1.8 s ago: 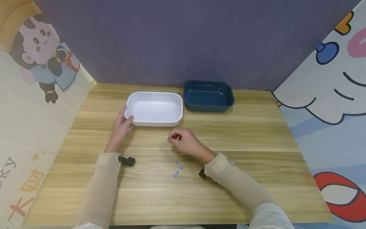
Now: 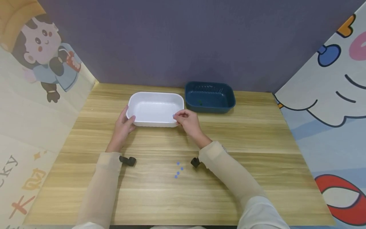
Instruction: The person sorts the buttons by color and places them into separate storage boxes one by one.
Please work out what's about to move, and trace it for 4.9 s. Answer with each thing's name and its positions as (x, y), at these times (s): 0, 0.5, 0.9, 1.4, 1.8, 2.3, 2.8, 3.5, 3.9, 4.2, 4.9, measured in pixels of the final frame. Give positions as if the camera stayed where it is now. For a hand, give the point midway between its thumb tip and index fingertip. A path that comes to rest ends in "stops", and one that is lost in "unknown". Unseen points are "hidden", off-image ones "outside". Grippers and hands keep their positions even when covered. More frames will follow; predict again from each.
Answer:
small blue button: (174, 116) (167, 115) stops
right hand: (175, 116) (174, 113) (176, 114) (177, 120) (177, 123) (177, 128) (177, 144) (180, 159) (180, 163) stops

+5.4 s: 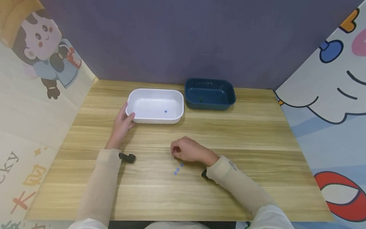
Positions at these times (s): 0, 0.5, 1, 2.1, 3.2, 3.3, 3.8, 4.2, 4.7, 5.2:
small blue button: (174, 157) (171, 150) (171, 144) (175, 129) (175, 117) (175, 116) (172, 114) (172, 113) stops
right hand: (174, 156) (171, 151) (170, 145) (174, 129) (176, 117) (176, 116) (174, 114) (173, 113) (175, 139) (178, 158)

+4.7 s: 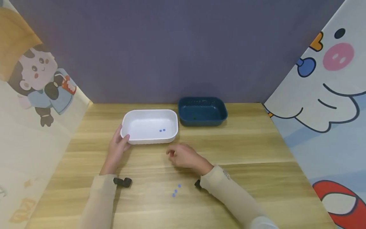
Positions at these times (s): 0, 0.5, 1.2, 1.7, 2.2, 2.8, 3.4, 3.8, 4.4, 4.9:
small blue button: (180, 186) (180, 186) hidden hidden hidden (177, 154) (178, 146) (176, 139) (175, 132) (173, 127)
right hand: (170, 156) (174, 176) (177, 181) (177, 178) (181, 175) (177, 154) (178, 145) (176, 141) (175, 133) (173, 128)

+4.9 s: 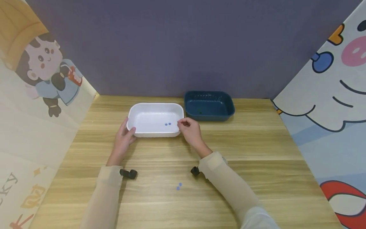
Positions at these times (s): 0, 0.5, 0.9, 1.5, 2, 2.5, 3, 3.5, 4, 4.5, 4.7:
small blue button: (179, 122) (161, 114) stops
small blue button: (180, 184) (180, 184) (180, 184) (180, 184) (180, 184) (178, 184) (178, 185) (177, 179) (175, 172) (174, 166) (172, 158)
right hand: (179, 123) (178, 130) (176, 149) (185, 182) (183, 183) (180, 185) (180, 188) (182, 181) (177, 174) (173, 166) (171, 160)

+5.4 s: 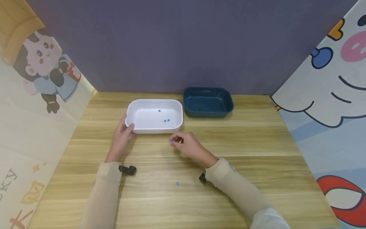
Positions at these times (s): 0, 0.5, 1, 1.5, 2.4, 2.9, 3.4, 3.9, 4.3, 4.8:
small blue button: (171, 142) (171, 129) (166, 122) stops
small blue button: (178, 184) (178, 184) (178, 184) (178, 184) hidden hidden hidden hidden (172, 157) (175, 142)
right hand: (171, 143) (171, 131) (168, 124) (170, 141) (179, 185) (180, 183) (175, 173) (172, 166) (172, 158) (174, 144)

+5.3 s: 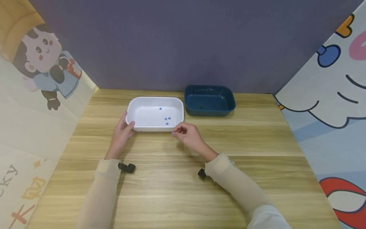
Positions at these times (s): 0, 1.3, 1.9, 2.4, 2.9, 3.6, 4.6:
small blue button: (173, 134) (170, 123) (168, 120) (164, 117) (157, 119) stops
right hand: (174, 134) (171, 124) (170, 120) (166, 117) (164, 116) (170, 118) (183, 129)

